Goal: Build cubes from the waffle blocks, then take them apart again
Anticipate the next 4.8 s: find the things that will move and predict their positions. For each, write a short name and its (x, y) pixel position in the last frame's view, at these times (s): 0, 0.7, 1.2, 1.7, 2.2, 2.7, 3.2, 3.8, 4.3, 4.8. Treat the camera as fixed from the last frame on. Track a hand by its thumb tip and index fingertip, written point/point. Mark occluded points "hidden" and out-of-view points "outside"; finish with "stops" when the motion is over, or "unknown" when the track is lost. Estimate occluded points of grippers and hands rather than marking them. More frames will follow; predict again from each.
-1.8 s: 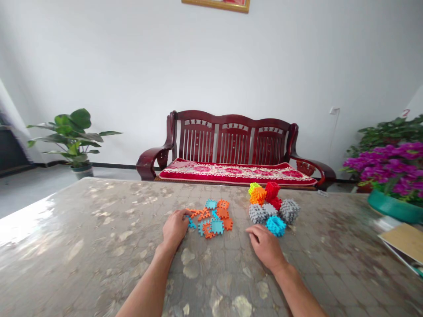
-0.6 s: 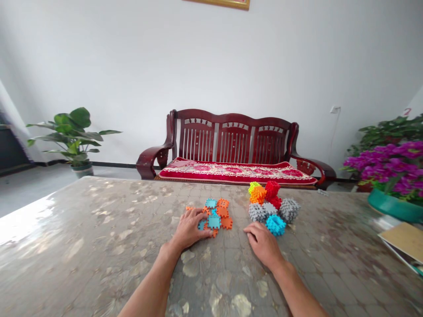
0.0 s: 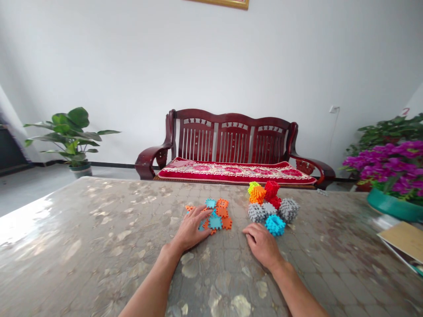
teal solid square waffle block: (215, 222) (201, 220) (229, 239) (245, 232) (253, 231) stops
teal solid square waffle block: (202, 226) (202, 226) (202, 226) (202, 226) (202, 226) (202, 226) (202, 229) (202, 228) (224, 245) (230, 249)
left hand: (209, 230)/(213, 214) (206, 217)/(204, 220) (227, 222)/(221, 230) (216, 215)/(214, 222) (197, 210)/(197, 214) (202, 229)/(200, 223) (203, 235)/(204, 222) (201, 233)/(198, 226) (220, 251)/(217, 241) unknown
right hand: (250, 235)/(242, 235) (248, 236)/(240, 237) (232, 251)/(228, 222) (244, 237)/(240, 220) (254, 234)/(246, 224) (254, 238)/(244, 236) (249, 238)/(240, 239) (249, 238)/(240, 239) (235, 251)/(229, 237) (231, 256)/(226, 238)

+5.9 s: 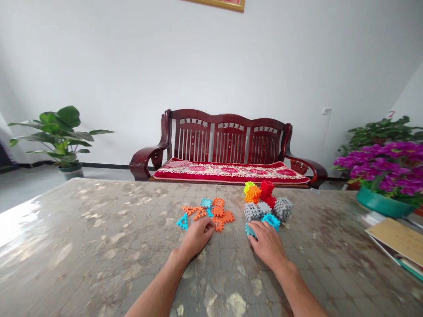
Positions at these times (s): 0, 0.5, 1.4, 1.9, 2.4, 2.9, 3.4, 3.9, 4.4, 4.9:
teal solid square waffle block: (206, 203) (206, 203) (206, 203) (207, 203) (206, 200) (206, 196) (223, 221) (227, 230) (260, 215) (254, 228)
left hand: (211, 229)/(214, 232) (211, 229)/(214, 231) (206, 225)/(209, 225) (202, 211)/(207, 205) unknown
right hand: (252, 235)/(247, 226) (231, 243)/(225, 243) (228, 243)/(222, 244) (227, 242)/(221, 243) (227, 243)/(222, 244) (227, 242)/(222, 244) (230, 239)/(230, 218) (231, 238)/(227, 224) (258, 220)/(263, 208) (257, 231)/(255, 217)

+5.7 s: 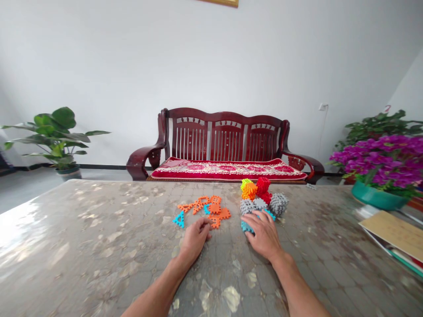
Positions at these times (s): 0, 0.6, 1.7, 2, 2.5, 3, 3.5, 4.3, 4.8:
left hand: (209, 226)/(212, 225) (210, 226)/(212, 225) (205, 226)/(206, 225) (203, 227)/(205, 226) (195, 230)/(200, 228) (176, 224)/(180, 215) (182, 224)/(187, 218) stops
right hand: (250, 231)/(241, 219) (249, 235)/(237, 228) (219, 248)/(212, 243) (221, 248)/(213, 243) (221, 247)/(213, 244) (220, 246)/(213, 243) (220, 244)/(212, 242) (209, 221)/(207, 217) (207, 212)/(206, 212)

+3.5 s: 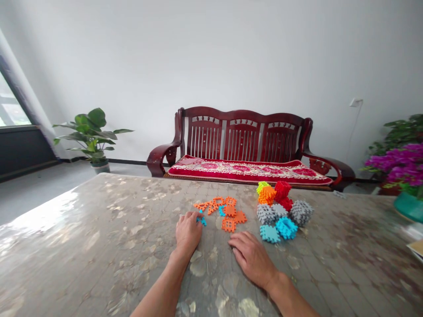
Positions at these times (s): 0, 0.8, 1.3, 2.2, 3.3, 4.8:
blue open square frame waffle block: (221, 211) (221, 211) (220, 211) (230, 220) (286, 222) (286, 223)
right hand: (236, 249)/(228, 246) (225, 223)/(223, 219) (222, 214)/(220, 213) (236, 221)/(235, 213) (290, 226)/(295, 215) (291, 232)/(287, 214)

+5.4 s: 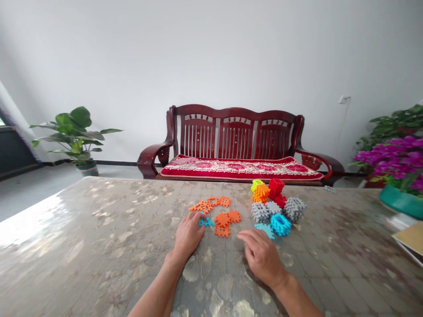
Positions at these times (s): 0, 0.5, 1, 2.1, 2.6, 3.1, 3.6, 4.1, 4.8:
blue triangle waffle block: (206, 222) (208, 220) (211, 217) (282, 216) (282, 220) stops
orange solid square waffle block: (223, 219) (223, 219) (223, 219) (223, 219) (223, 219) (223, 219) (223, 219) (225, 219) (207, 238)
left hand: (200, 227)/(205, 220) (202, 225)/(206, 224) (206, 223)/(208, 222) (206, 211)/(203, 213) (204, 214)/(203, 215) (201, 214)/(202, 215) (197, 214)/(199, 214) stops
right hand: (251, 243)/(237, 239) (243, 250)/(231, 250) (242, 248)/(230, 248) (287, 221)/(285, 216) (290, 224)/(287, 216) (248, 236)/(240, 232) (233, 236)/(225, 222) (228, 223)/(228, 209) (223, 240)/(218, 222)

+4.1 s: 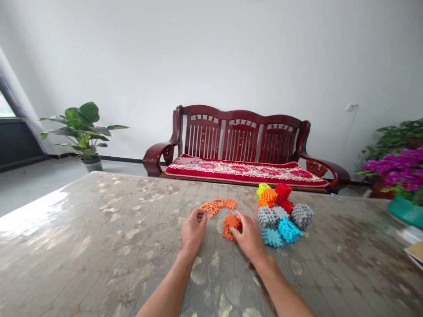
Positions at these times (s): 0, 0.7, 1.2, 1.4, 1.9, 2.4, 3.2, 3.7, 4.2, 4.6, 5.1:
orange solid square waffle block: (231, 222) (215, 240) stops
orange window square waffle block: (229, 232) (231, 232) (229, 224) (231, 229) (231, 233) (230, 232) (239, 218) (230, 224) stops
orange solid square waffle block: (240, 219) (240, 219) (240, 219) (240, 219) (239, 220) (240, 220) (242, 221) (239, 223) (240, 221) (239, 223) (236, 236)
right hand: (234, 226)/(235, 212) (230, 243)/(225, 225) (233, 225)/(228, 221) (236, 221)/(231, 218) (244, 226)/(237, 212) (230, 235)/(227, 221) (239, 222)/(241, 207) (238, 224)/(236, 209) (244, 227)/(239, 213) (244, 228)/(237, 214) (238, 223)/(238, 214)

